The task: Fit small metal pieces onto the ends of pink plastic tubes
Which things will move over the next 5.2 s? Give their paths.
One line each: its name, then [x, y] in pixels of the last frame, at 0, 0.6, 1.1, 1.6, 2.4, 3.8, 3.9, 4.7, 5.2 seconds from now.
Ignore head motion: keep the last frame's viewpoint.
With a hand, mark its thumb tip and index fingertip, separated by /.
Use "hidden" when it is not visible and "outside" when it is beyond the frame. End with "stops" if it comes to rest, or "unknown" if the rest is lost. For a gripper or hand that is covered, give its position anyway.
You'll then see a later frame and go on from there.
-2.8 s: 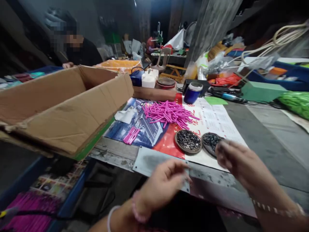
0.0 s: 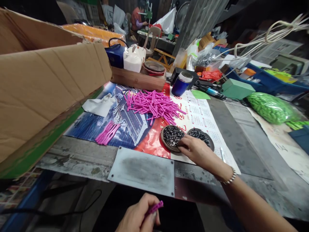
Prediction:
pink plastic tube: hidden [158, 178] [162, 171] [170, 185] [177, 205] hidden hidden [171, 209] [166, 205]
small metal piece: hidden [177, 157] [172, 173] hidden hidden [178, 190] [178, 189] [175, 206] hidden
right hand: [181, 145]/[181, 150] [179, 156]/[180, 160] [176, 176]/[176, 179] [188, 196]/[179, 196] [186, 201]/[184, 210] [180, 196]/[190, 208] [178, 195]/[189, 208] [182, 154]/[179, 151] [177, 152]/[179, 155]

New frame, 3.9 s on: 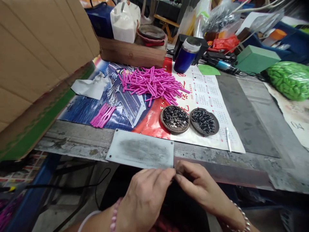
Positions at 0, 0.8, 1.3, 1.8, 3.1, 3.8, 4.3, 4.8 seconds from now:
pink plastic tube: hidden [167, 185] [162, 181] [163, 173] [168, 173] [167, 180] [169, 184] [171, 189]
small metal piece: [174, 168] [171, 182] hidden hidden hidden hidden hidden hidden
small metal piece: hidden hidden hidden [166, 171] [170, 171] [169, 181] hidden hidden
left hand: [169, 180]/[176, 173] [161, 185]/[169, 187] [165, 183]/[164, 183] [162, 174]/[166, 172] [166, 180]/[168, 179] [163, 187]/[169, 191] [169, 192]/[175, 201] [164, 194]/[174, 201]
right hand: [175, 173]/[185, 183] [181, 135]/[178, 132] [176, 132]/[178, 136] [170, 172]/[169, 177] [170, 177]/[169, 179] [168, 181]/[169, 185] [176, 181]/[171, 191] [174, 189]/[170, 198]

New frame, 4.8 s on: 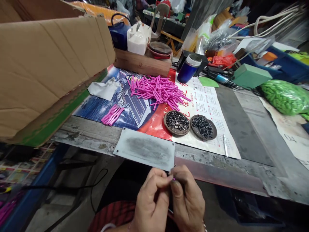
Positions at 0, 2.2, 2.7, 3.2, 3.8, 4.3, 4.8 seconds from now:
pink plastic tube: [173, 180] [175, 186] [175, 182] [174, 183] [166, 173] [168, 172] [171, 179]
small metal piece: hidden hidden [177, 184] [175, 185] [167, 173] hidden hidden
left hand: [166, 185]/[175, 190] [167, 193]/[173, 196] [170, 184]/[174, 190] [165, 190]/[173, 193] [161, 181]/[168, 182] [163, 180]/[170, 185] [165, 186]/[173, 191]
right hand: [175, 179]/[171, 188] [176, 191]/[172, 193] [174, 184]/[174, 189] [172, 185]/[171, 182] [168, 176]/[164, 167] [171, 173]/[160, 172] [175, 173]/[169, 189]

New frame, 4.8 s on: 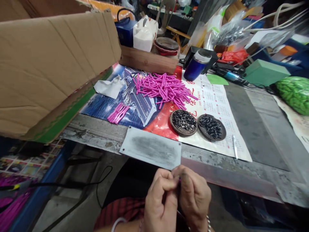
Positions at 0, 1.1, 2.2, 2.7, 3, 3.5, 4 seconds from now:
pink plastic tube: [179, 180] [176, 179] [174, 179] [174, 178] [175, 178] [173, 179] [172, 179]
left hand: [173, 187]/[181, 192] [167, 187]/[177, 187] [167, 185]/[172, 194] [171, 186]/[176, 193] [167, 184]/[174, 186] [168, 183]/[174, 189] [166, 184]/[172, 186]
right hand: [183, 174]/[177, 190] [177, 184]/[170, 180] [174, 179]/[172, 187] [180, 179]/[179, 198] [174, 181]/[171, 186] [175, 176]/[173, 195] [171, 183]/[167, 184]

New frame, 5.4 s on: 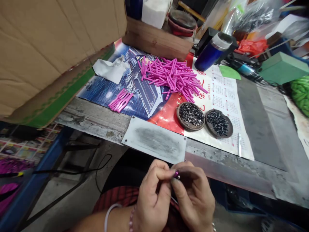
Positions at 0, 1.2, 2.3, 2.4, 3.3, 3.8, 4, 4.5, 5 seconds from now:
pink plastic tube: [176, 174] [179, 173] [173, 171] [171, 167] [171, 164] [175, 167] stops
left hand: [168, 177]/[176, 180] [170, 178]/[180, 183] [169, 174]/[173, 176] [169, 170]/[172, 171] [174, 164]/[174, 166] [174, 170]/[174, 169] [173, 170]/[174, 170] [170, 175]/[178, 177] [168, 174]/[175, 178]
right hand: [173, 178]/[175, 174] [178, 175]/[175, 191] [178, 174]/[174, 175] [178, 172]/[175, 171] [178, 167]/[178, 164] [176, 170]/[178, 168] [176, 171]/[177, 170] [176, 174]/[176, 175] [177, 169]/[173, 170]

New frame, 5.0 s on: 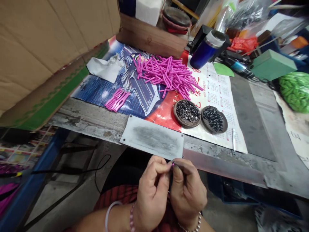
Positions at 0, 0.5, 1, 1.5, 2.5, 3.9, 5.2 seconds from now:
pink plastic tube: [173, 164] [173, 167] [171, 165] [173, 168] [176, 174] [173, 170] [180, 176]
small metal piece: hidden [175, 169] hidden hidden [178, 176] [175, 172] hidden
left hand: [167, 171]/[174, 174] [164, 173]/[173, 176] [164, 172]/[171, 176] [167, 176]/[173, 182] [168, 177]/[177, 180] [166, 176]/[172, 181] [170, 181]/[180, 183]
right hand: [175, 165]/[172, 167] [174, 168]/[170, 171] [171, 169]/[170, 171] [175, 168]/[169, 177] [178, 178]/[174, 184] [174, 173]/[170, 169] [184, 175]/[180, 194]

